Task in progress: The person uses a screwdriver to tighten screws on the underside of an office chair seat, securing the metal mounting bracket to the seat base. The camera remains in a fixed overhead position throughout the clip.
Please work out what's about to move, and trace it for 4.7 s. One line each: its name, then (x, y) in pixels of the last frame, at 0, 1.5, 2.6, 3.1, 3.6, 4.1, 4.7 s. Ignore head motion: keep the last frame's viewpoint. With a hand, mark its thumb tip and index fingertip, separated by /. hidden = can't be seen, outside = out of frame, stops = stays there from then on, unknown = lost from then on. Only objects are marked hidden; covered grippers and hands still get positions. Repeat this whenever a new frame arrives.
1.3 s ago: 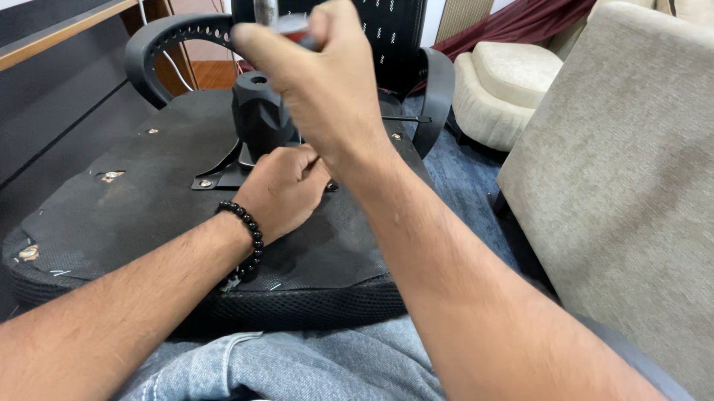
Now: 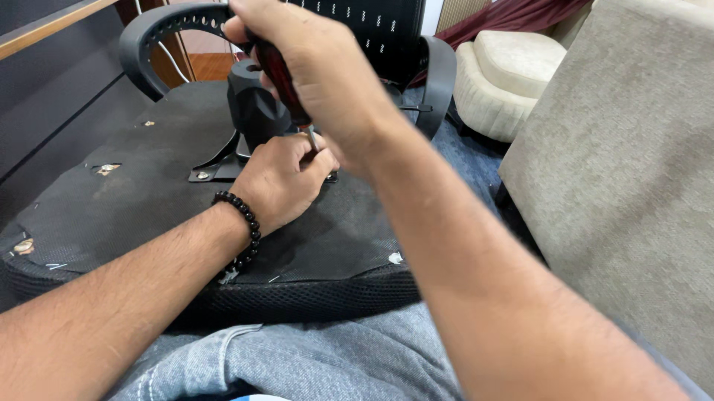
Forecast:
red and black screwdriver: (289, 94) (337, 101) (290, 85) (315, 99) (327, 106) (306, 96) (326, 101)
left hand: (331, 159)/(336, 165) (341, 151)/(330, 178) (325, 155)/(321, 177) (334, 146)/(326, 170) (342, 150)/(327, 176) (334, 153)/(327, 177) (337, 154)/(329, 177)
right hand: outside/(231, 44) outside/(313, 26) outside/(253, 31) (291, 3)/(295, 68) (267, 8)/(289, 64) (274, 17)/(265, 45) outside/(290, 37)

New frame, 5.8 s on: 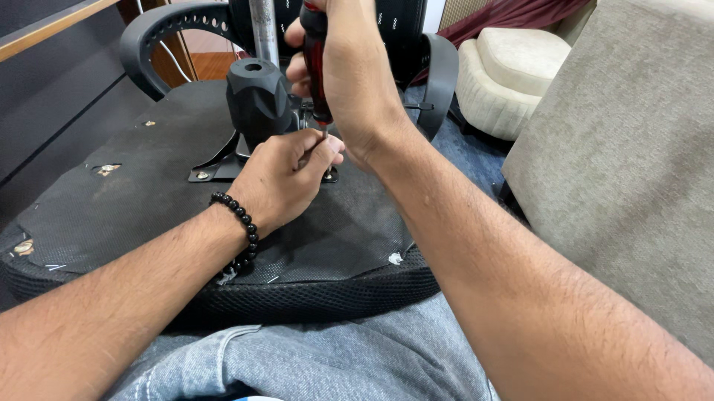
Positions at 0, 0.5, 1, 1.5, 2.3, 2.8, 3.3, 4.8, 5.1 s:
red and black screwdriver: (318, 87) (298, 71) (326, 88) (343, 86) (322, 55) (307, 33) (314, 92) hidden hidden
left hand: (335, 147)/(333, 163) (333, 148)/(325, 172) (341, 145)/(332, 165) (344, 152)/(335, 169) (334, 151)/(333, 153) (338, 159)/(322, 180) (345, 149)/(338, 169) (338, 153)/(335, 170) (330, 154)/(317, 176)
right hand: outside/(294, 35) outside/(274, 50) outside/(310, 45) outside/(340, 31) outside outside/(249, 33) outside/(298, 53) outside/(321, 47) outside/(300, 10)

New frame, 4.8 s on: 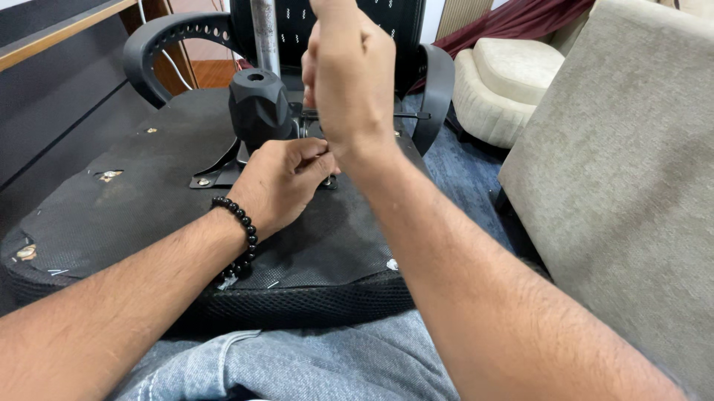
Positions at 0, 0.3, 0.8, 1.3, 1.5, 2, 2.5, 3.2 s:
red and black screwdriver: hidden hidden (350, 94) (342, 96) (339, 96) (332, 92) hidden hidden
left hand: (335, 161)/(332, 177) (327, 162)/(314, 183) (335, 162)/(339, 157) (336, 164)/(340, 158) (335, 163)/(339, 156) (336, 154)/(341, 160) (334, 159)/(332, 170) (329, 164)/(316, 182)
right hand: outside/(319, 59) outside/(298, 24) outside/(360, 41) outside/(338, 47) outside/(332, 49) outside/(308, 37) outside/(321, 27) (314, 9)/(313, 10)

